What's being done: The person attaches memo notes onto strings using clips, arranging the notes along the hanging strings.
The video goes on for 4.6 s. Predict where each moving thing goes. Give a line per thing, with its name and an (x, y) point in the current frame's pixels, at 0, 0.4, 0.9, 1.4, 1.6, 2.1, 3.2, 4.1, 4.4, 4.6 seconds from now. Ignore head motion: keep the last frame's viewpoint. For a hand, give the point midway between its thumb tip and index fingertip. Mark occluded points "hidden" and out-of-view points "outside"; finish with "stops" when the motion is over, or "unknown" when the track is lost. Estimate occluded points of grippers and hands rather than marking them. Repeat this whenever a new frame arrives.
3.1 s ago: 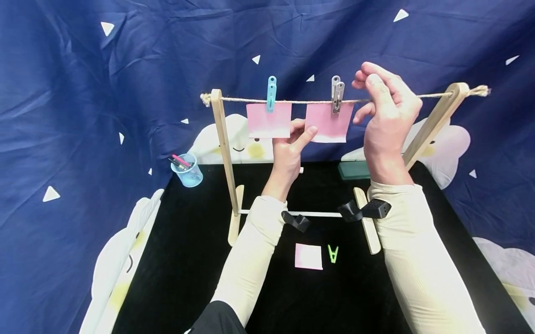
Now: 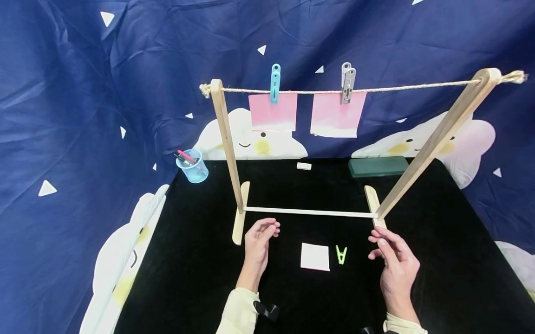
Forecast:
green clothespin: (341, 255) (341, 255) (341, 255) (341, 255) (341, 255) (339, 255) (342, 251) (344, 249) (349, 247) (355, 246)
left hand: (281, 223) (283, 229) (290, 232) (298, 237) (301, 240) (305, 242) stops
right hand: (384, 233) (379, 238) (375, 242) (362, 244) (361, 245) (356, 244) (348, 244) (351, 245) (356, 244) (362, 243)

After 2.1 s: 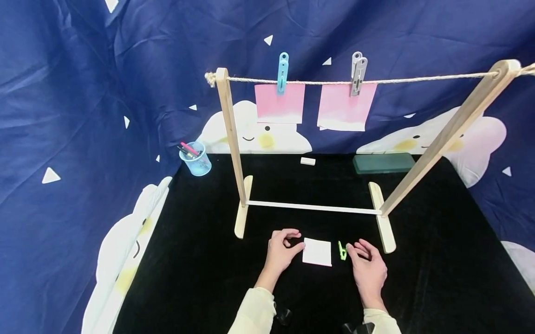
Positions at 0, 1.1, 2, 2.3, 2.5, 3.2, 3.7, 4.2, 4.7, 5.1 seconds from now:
pink and white memo note: (317, 252) (317, 252) (315, 249) (316, 249) (316, 250) (314, 234) (321, 229) (332, 224) (349, 210) (363, 194)
green clothespin: (343, 251) (345, 248) (348, 246) (353, 244) (359, 242) (368, 244) (372, 238) (376, 234) (392, 224) (411, 204)
left hand: (308, 238) (313, 240) (311, 238) (312, 237) (312, 237) (307, 222) (314, 216) (324, 209) (342, 194) (354, 179)
right hand: (360, 241) (351, 241) (354, 241) (360, 241) (366, 240) (377, 237) (380, 232) (382, 229) (399, 216) (417, 197)

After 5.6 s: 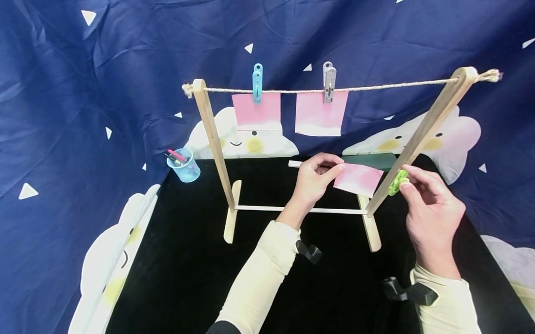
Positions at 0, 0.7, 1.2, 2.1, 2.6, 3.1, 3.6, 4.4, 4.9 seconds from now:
pink and white memo note: (358, 179) (369, 159) (377, 143) (388, 130) (389, 125) (391, 121) stops
green clothespin: (398, 182) (409, 148) (418, 116) (418, 85) (417, 79) (415, 71) (411, 73) (410, 78) (408, 84)
left hand: (348, 165) (361, 143) (367, 127) (375, 114) (374, 108) (375, 103) (373, 99) stops
right hand: (409, 173) (422, 137) (434, 102) (436, 69) (433, 63) (434, 56) (427, 56) (426, 61) (425, 67)

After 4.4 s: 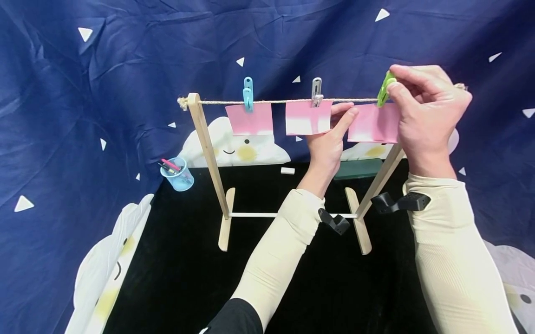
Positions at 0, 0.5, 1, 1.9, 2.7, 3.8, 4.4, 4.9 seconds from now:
left hand: (360, 106) (359, 107) (358, 107) (357, 106) (357, 110) (355, 119) (350, 126) (326, 147)
right hand: (399, 75) (398, 79) (397, 82) (397, 82) (397, 81) (404, 79) (407, 80) (418, 84)

